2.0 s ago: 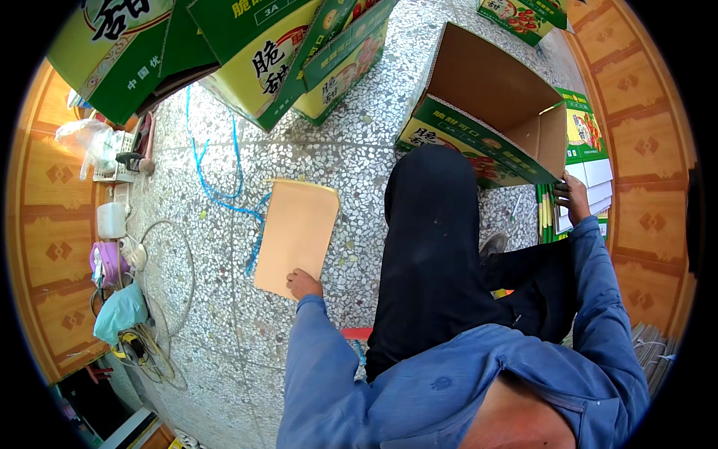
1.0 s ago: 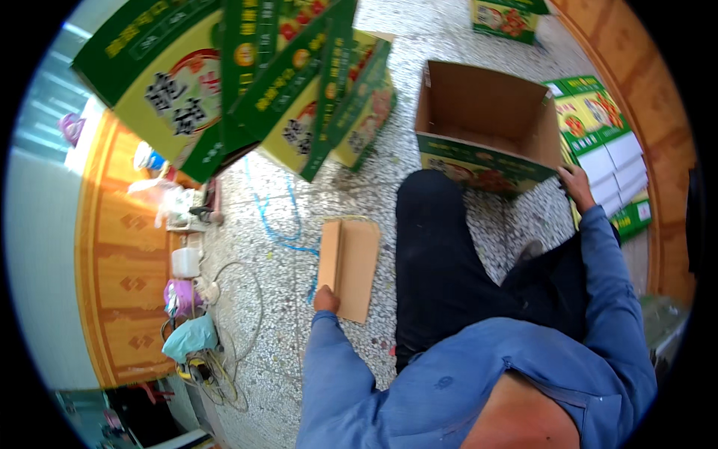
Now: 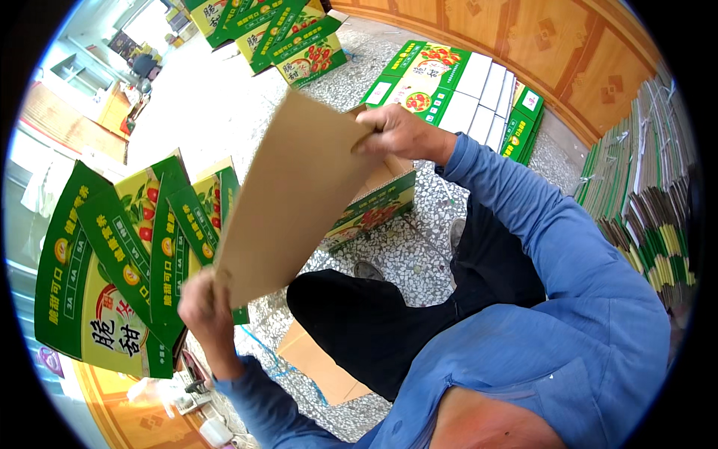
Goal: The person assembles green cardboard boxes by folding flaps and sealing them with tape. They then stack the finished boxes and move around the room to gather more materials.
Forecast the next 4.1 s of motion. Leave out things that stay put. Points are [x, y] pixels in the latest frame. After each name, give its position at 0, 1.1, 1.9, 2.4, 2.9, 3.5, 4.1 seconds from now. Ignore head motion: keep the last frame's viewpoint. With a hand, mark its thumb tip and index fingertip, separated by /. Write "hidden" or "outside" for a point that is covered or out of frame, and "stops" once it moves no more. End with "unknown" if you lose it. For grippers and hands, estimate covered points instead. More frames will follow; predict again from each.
open green cardboard box: [372, 202] [338, 176] [314, 156] [311, 128] [309, 109] [298, 101] [298, 101]
brown cardboard sheet: [294, 193] [350, 184] [341, 167] [329, 134] hidden hidden hidden
green box with white flaps: [426, 88] [426, 88] [423, 88] [421, 88] [424, 79] [415, 137] [363, 186]
left hand: [218, 278]/[215, 275] [280, 232]/[284, 234] [287, 215]/[295, 220] [291, 169]/[297, 162] [276, 123]/[290, 138] [370, 144]/[371, 155] [343, 159]/[353, 161]
right hand: [361, 157]/[347, 142] [400, 160]/[404, 161] [469, 132]/[474, 139] [454, 129]/[455, 133] [452, 116]/[453, 118] [469, 151]/[476, 152] [391, 242]/[406, 230]

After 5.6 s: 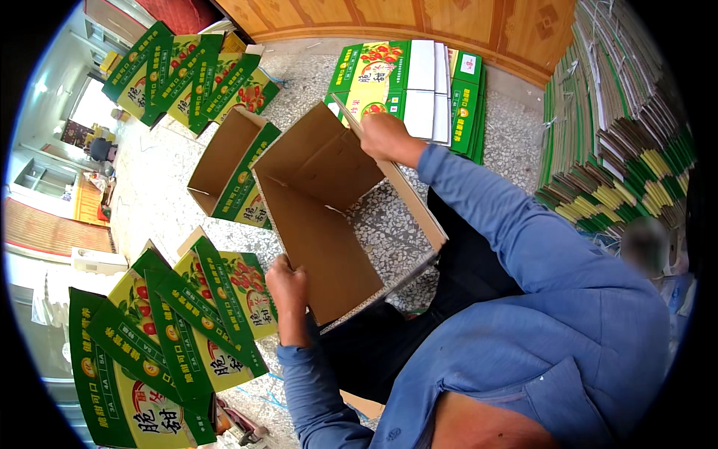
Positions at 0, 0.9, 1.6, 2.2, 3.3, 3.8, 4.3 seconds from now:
green box with white flaps: [346, 213] [333, 215] [323, 209] [332, 221] [351, 217] stops
blue tape dispenser with yellow tape: hidden hidden hidden hidden hidden [480, 218] [432, 156]
left hand: [296, 269]/[290, 264] [366, 235]/[350, 249] [275, 151]/[261, 149] [214, 187]/[218, 187] [304, 177]/[294, 165] [294, 176]/[284, 164] [303, 178]/[293, 166]
right hand: [369, 141]/[372, 140] [353, 145]/[356, 146] [343, 154]/[342, 151] [323, 185]/[322, 167] [326, 179]/[329, 171] [483, 213]/[487, 206] [443, 156]/[443, 145]

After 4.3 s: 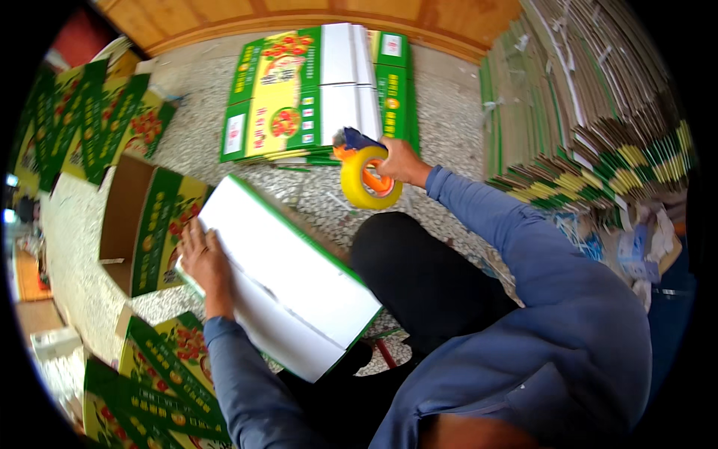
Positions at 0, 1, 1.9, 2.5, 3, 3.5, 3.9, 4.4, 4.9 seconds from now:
green box with white flaps: [280, 281] [260, 304] [260, 304] [295, 265] [279, 277] [272, 275] [273, 275] [274, 257] [260, 268]
blue tape dispenser with yellow tape: [367, 171] [226, 279] [220, 294] [221, 317] [220, 314] [294, 198] [315, 213] [348, 196] [336, 223]
left hand: [212, 233]/[196, 219] [194, 289]/[221, 281] [199, 320]/[202, 327] [261, 299]/[262, 299] [194, 236]/[180, 225] [221, 222]/[204, 202] [219, 224]/[203, 205] [192, 244]/[186, 245] [190, 285]/[185, 297]
right hand: [382, 169]/[379, 154] [255, 271]/[209, 270] [242, 285]/[202, 283] [239, 300]/[215, 308] [237, 307]/[219, 311] [319, 182]/[284, 197] [332, 196]/[317, 202] [370, 199]/[354, 154] [345, 220]/[335, 204]

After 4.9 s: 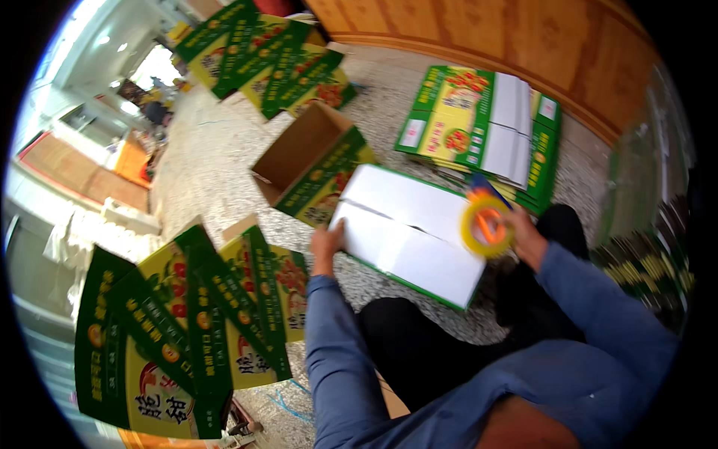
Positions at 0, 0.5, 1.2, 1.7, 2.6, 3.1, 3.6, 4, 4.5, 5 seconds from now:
green box with white flaps: [409, 233] [413, 234] [412, 237] [412, 237] [424, 230] [422, 226] [419, 226] [420, 227] [405, 237] [427, 236]
blue tape dispenser with yellow tape: [488, 218] [410, 176] [403, 209] [395, 216] [390, 229] [404, 218] [513, 148] [530, 146] [497, 214] hidden
left hand: [342, 220]/[326, 230] [361, 266]/[356, 280] [361, 214]/[388, 221] [363, 224]/[372, 230] [369, 264]/[378, 269] [337, 240]/[342, 251] [334, 240]/[337, 251] [334, 240]/[336, 250] [320, 253]/[325, 264] [344, 255]/[344, 264]
right hand: [497, 216]/[491, 205] [426, 176]/[412, 148] [426, 210]/[399, 186] [419, 216]/[389, 195] [405, 223]/[379, 212] [415, 218]/[391, 216] [527, 147]/[506, 145] [543, 147]/[526, 147] [500, 223]/[495, 213] [519, 202]/[518, 197]

